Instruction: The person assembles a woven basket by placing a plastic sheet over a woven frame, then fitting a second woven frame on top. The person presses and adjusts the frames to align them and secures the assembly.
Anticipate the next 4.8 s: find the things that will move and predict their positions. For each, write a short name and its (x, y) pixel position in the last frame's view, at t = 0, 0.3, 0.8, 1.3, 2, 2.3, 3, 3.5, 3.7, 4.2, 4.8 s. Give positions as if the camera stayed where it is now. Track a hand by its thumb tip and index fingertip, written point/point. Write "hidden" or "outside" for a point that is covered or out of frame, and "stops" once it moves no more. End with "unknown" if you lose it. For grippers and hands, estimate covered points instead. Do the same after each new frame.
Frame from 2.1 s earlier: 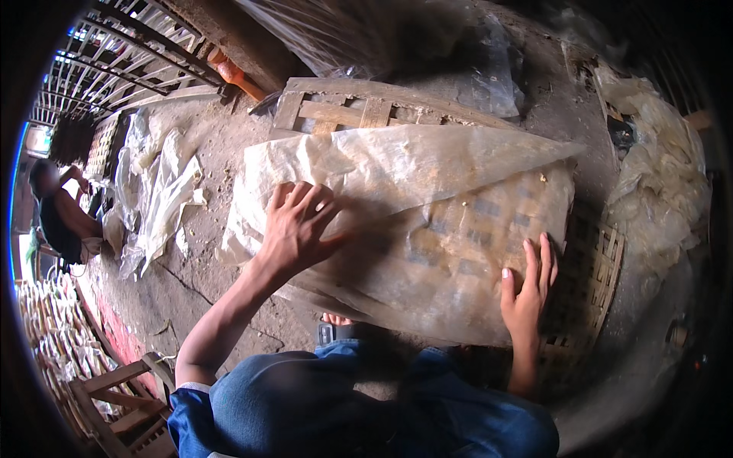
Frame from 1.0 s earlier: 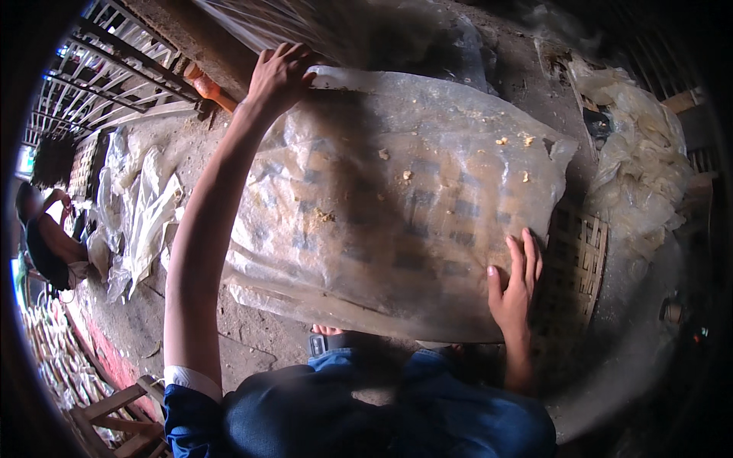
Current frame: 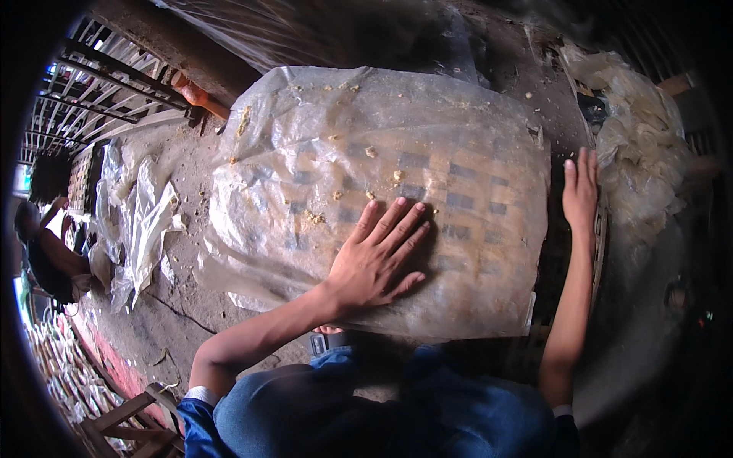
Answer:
right hand: (568, 158)/(583, 142) (474, 164)/(489, 119) (576, 159)/(591, 150) (492, 159)/(504, 128) (456, 259)/(471, 213) (512, 265)/(531, 231) (538, 208)/(560, 187) (467, 245)/(488, 204) stops

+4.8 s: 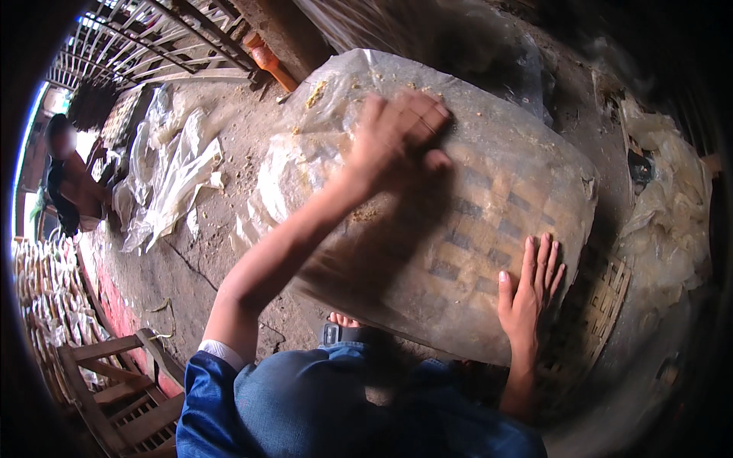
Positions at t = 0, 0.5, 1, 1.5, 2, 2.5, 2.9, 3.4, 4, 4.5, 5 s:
left hand: (446, 161)/(443, 110) (477, 218)/(490, 162) (324, 113)/(314, 68) (255, 130)/(253, 129) (270, 106)/(261, 101) (256, 124)/(249, 113) (305, 131)/(292, 110) (317, 130)/(318, 110) (248, 123)/(249, 117) (359, 144)/(363, 117) (385, 279)/(403, 216)

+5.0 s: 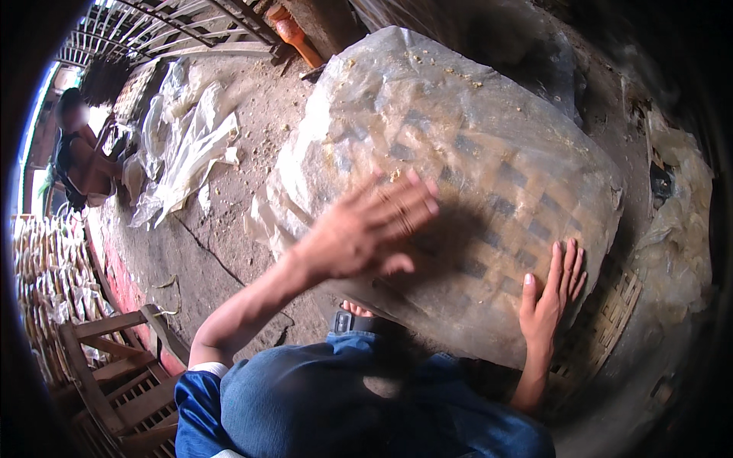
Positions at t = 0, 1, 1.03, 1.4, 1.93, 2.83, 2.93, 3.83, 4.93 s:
left hand: (410, 270)/(436, 205) (409, 233)/(422, 169) (401, 219)/(412, 160) (261, 75)/(259, 43) (364, 70)/(352, 47) (371, 83)/(365, 54) (275, 84)/(268, 65) (303, 128)/(309, 107) (258, 155)/(261, 137)

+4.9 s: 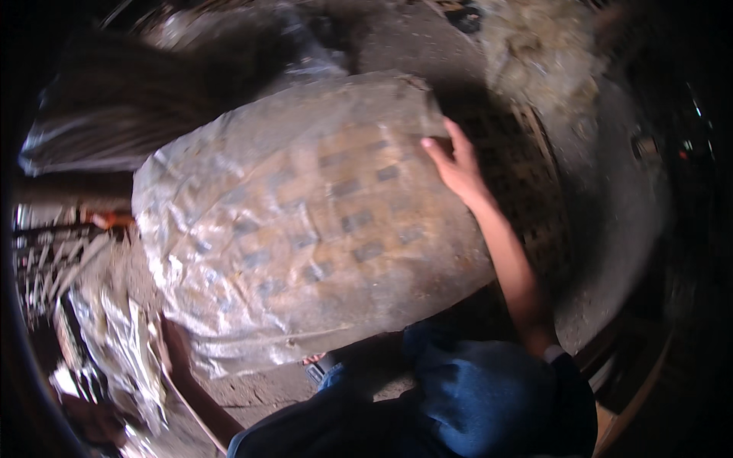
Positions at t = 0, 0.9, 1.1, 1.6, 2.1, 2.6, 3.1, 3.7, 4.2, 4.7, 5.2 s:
woven bamboo lattice frame: (510, 183) (510, 183) (510, 183) (588, 175) (600, 178) (603, 176) (612, 147) (637, 96) (571, 4) (320, 18) (312, 48)
left hand: (162, 312)/(155, 296) (184, 352)/(167, 339) stops
right hand: (427, 139)/(443, 118) (484, 255)/(497, 235) (483, 254)/(499, 233) (625, 204)/(626, 194) (642, 190)/(651, 186) (645, 188)/(654, 190) (654, 163)/(664, 161) (684, 135)/(678, 141) unknown

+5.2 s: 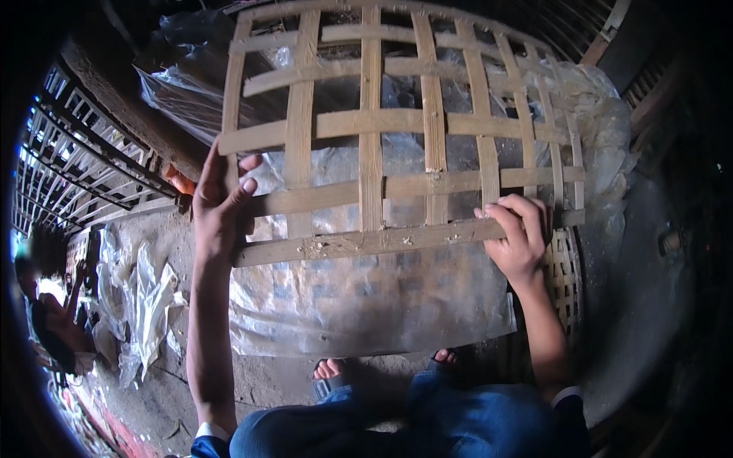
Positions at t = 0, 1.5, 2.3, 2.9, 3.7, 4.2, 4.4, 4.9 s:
woven bamboo lattice frame: (401, 124) (465, 118) (534, 165) (555, 159) (557, 180) (556, 176) (562, 178) (573, 167)
left hand: (251, 180)/(225, 137) (314, 204)/(258, 132) (467, 115)/(482, 49) (529, 96)/(554, 51) (531, 90)/(554, 63) (563, 121)/(576, 73) (566, 126)/(576, 72) (576, 136)/(590, 80)
right hand: (487, 214)/(492, 209) (492, 217)/(500, 206) (543, 236)/(538, 232) (517, 215)/(514, 215) (489, 247)/(517, 235) (491, 246)/(518, 229) (493, 247)/(519, 230) (498, 220)/(525, 200)

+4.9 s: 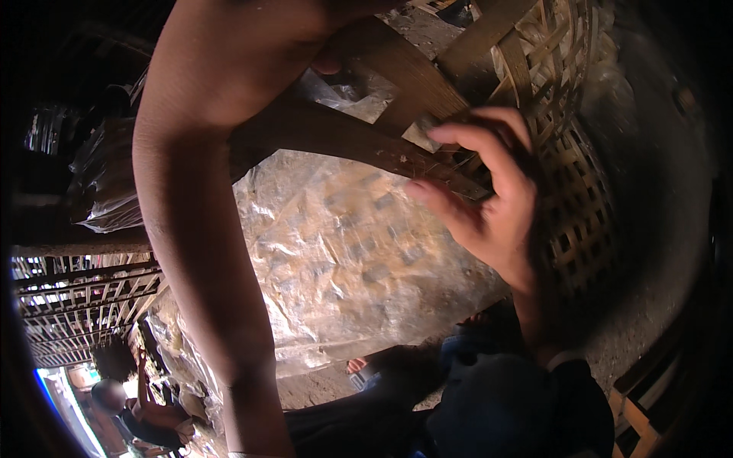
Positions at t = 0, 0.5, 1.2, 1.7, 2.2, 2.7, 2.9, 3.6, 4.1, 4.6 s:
woven bamboo lattice frame: (487, 52) (475, 55) (485, 78) (485, 79) (498, 70) (474, 79) (471, 82) (470, 84) (501, 70) (500, 61)
left hand: outside (332, 20)/outside (307, 50)/outside (305, 36)/outside (282, 32)/outside (278, 38)/outside (293, 36)/outside (285, 42)/outside (292, 34)/outside (291, 31)/outside
right hand: (418, 182)/(445, 136) (498, 160)/(504, 149) (550, 140)/(560, 131) (550, 133)/(554, 130) (547, 165)/(552, 160) (542, 174)/(535, 164) (546, 173)/(534, 165) (559, 155)/(552, 149) (565, 155)/(562, 150) (577, 74)/(601, 45)

